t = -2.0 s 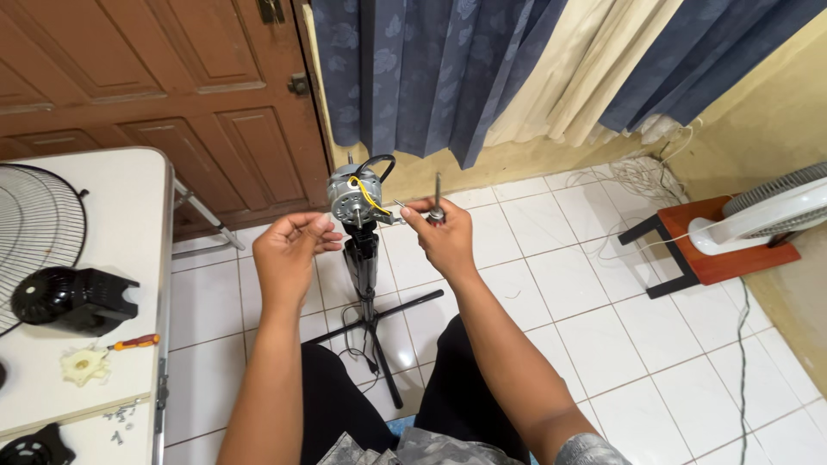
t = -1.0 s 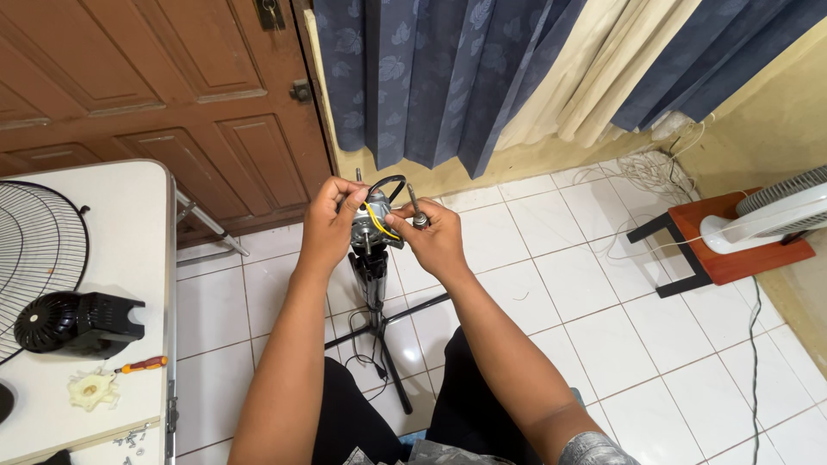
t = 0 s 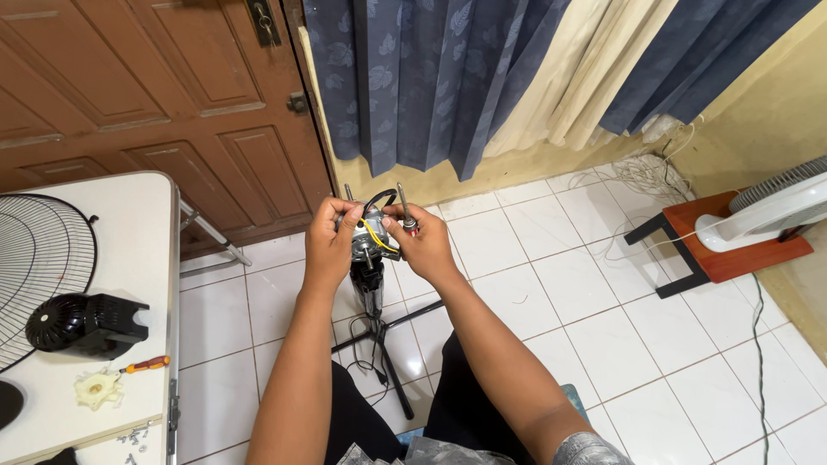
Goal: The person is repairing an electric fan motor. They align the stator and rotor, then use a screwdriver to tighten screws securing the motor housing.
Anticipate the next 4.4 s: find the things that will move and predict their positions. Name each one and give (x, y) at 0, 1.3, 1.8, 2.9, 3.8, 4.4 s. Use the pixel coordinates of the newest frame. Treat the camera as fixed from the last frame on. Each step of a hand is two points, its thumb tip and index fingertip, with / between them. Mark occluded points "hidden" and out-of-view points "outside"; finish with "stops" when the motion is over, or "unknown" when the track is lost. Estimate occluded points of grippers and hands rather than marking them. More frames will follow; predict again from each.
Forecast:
screwdriver with red and white striped handle: (408, 221) (411, 235) (406, 230) (408, 240) (404, 229) (401, 243)
right hand: (383, 222)/(384, 214) (380, 247)/(387, 212) (383, 253)/(380, 215) stops

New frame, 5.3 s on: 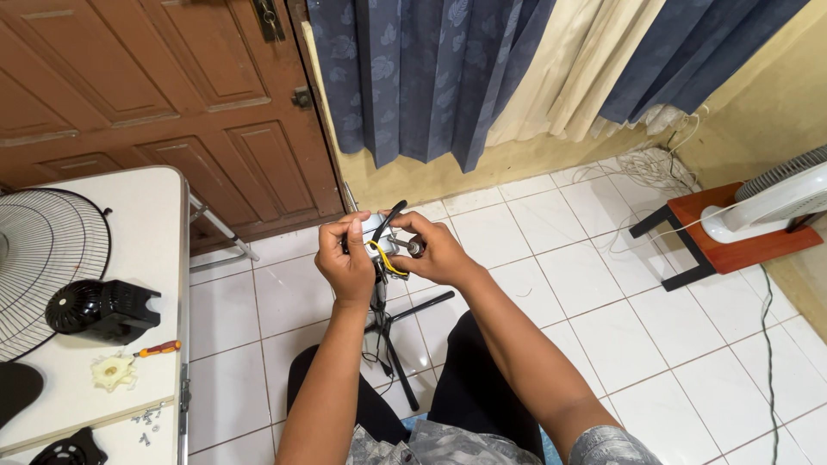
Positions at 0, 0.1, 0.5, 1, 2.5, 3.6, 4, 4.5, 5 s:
silver fan motor with yellow and black wires: (373, 238) (373, 238) (373, 238) (368, 236) (365, 223) (369, 218) stops
screwdriver with red and white striped handle: (413, 245) (415, 246) (414, 235) (411, 233) (408, 220) (416, 209) (416, 213) (422, 219) (428, 237)
left hand: (356, 222)/(354, 229) (354, 220)/(352, 229) (360, 217)/(360, 222) (378, 209)/(377, 203) (359, 221)/(386, 188) (385, 229)/(378, 187) (388, 223)/(378, 185) stops
right hand: (394, 263)/(394, 228) (394, 258)/(391, 226) (391, 240)/(389, 229) (384, 237)/(384, 221) (381, 224)/(383, 211) (387, 214)/(391, 204) (387, 211)/(390, 208) (407, 223)/(409, 207) (422, 246)/(420, 215)

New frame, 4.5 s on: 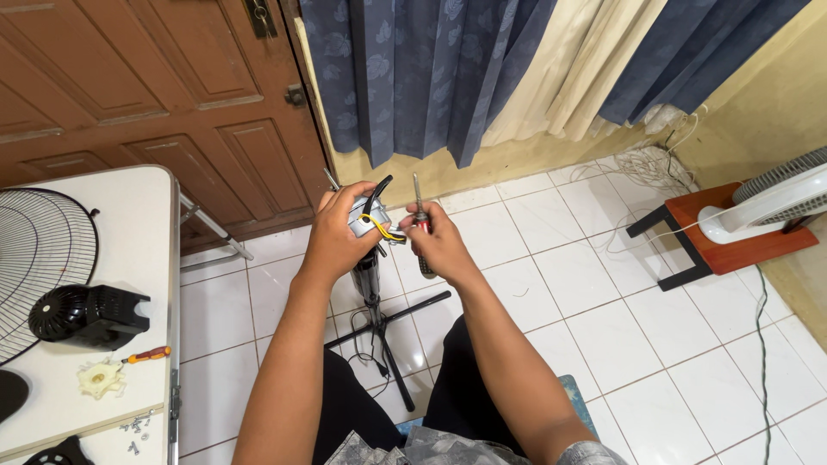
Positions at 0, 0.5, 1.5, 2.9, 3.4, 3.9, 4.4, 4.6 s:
screwdriver with red and white striped handle: (421, 222) (427, 241) (415, 245) stops
right hand: (406, 226)/(408, 210) (421, 251)/(419, 219) (414, 255)/(411, 230) (421, 260)/(425, 246) stops

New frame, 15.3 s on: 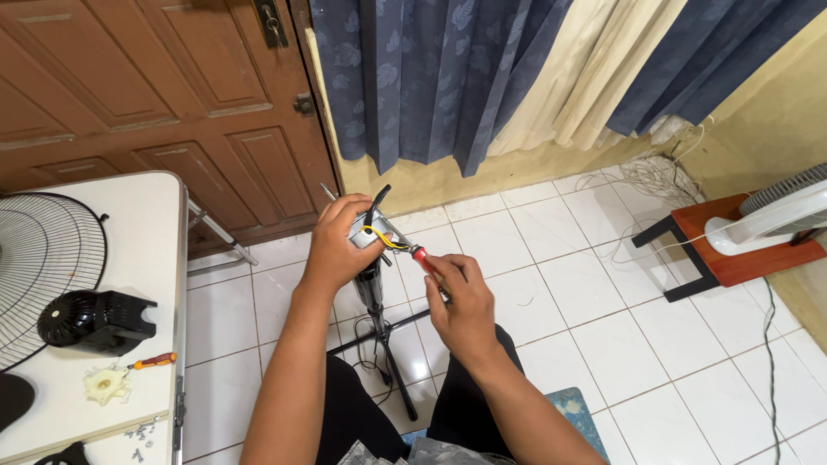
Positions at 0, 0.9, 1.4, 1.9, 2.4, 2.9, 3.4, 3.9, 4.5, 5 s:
screwdriver with red and white striped handle: (419, 253) (417, 259) (417, 264) (421, 268) (423, 275) (421, 277) (418, 275) (431, 269) (404, 290) (399, 288)
left hand: (384, 237)/(373, 206) (379, 242)/(372, 209) (383, 246)/(374, 211) (384, 252)/(372, 211) (384, 260)/(371, 218) (382, 258)/(373, 220) (380, 255)/(372, 223) (381, 253)/(371, 211) (377, 263)/(348, 224) (375, 264)/(361, 221)
right hand: (428, 278)/(429, 257) (418, 278)/(422, 249) (418, 281)/(421, 252) (421, 286)/(423, 251) (425, 295)/(431, 265) (418, 291)/(425, 272) (416, 290)/(412, 263) (429, 282)/(429, 255) (404, 306)/(397, 273) (398, 302)/(392, 275)

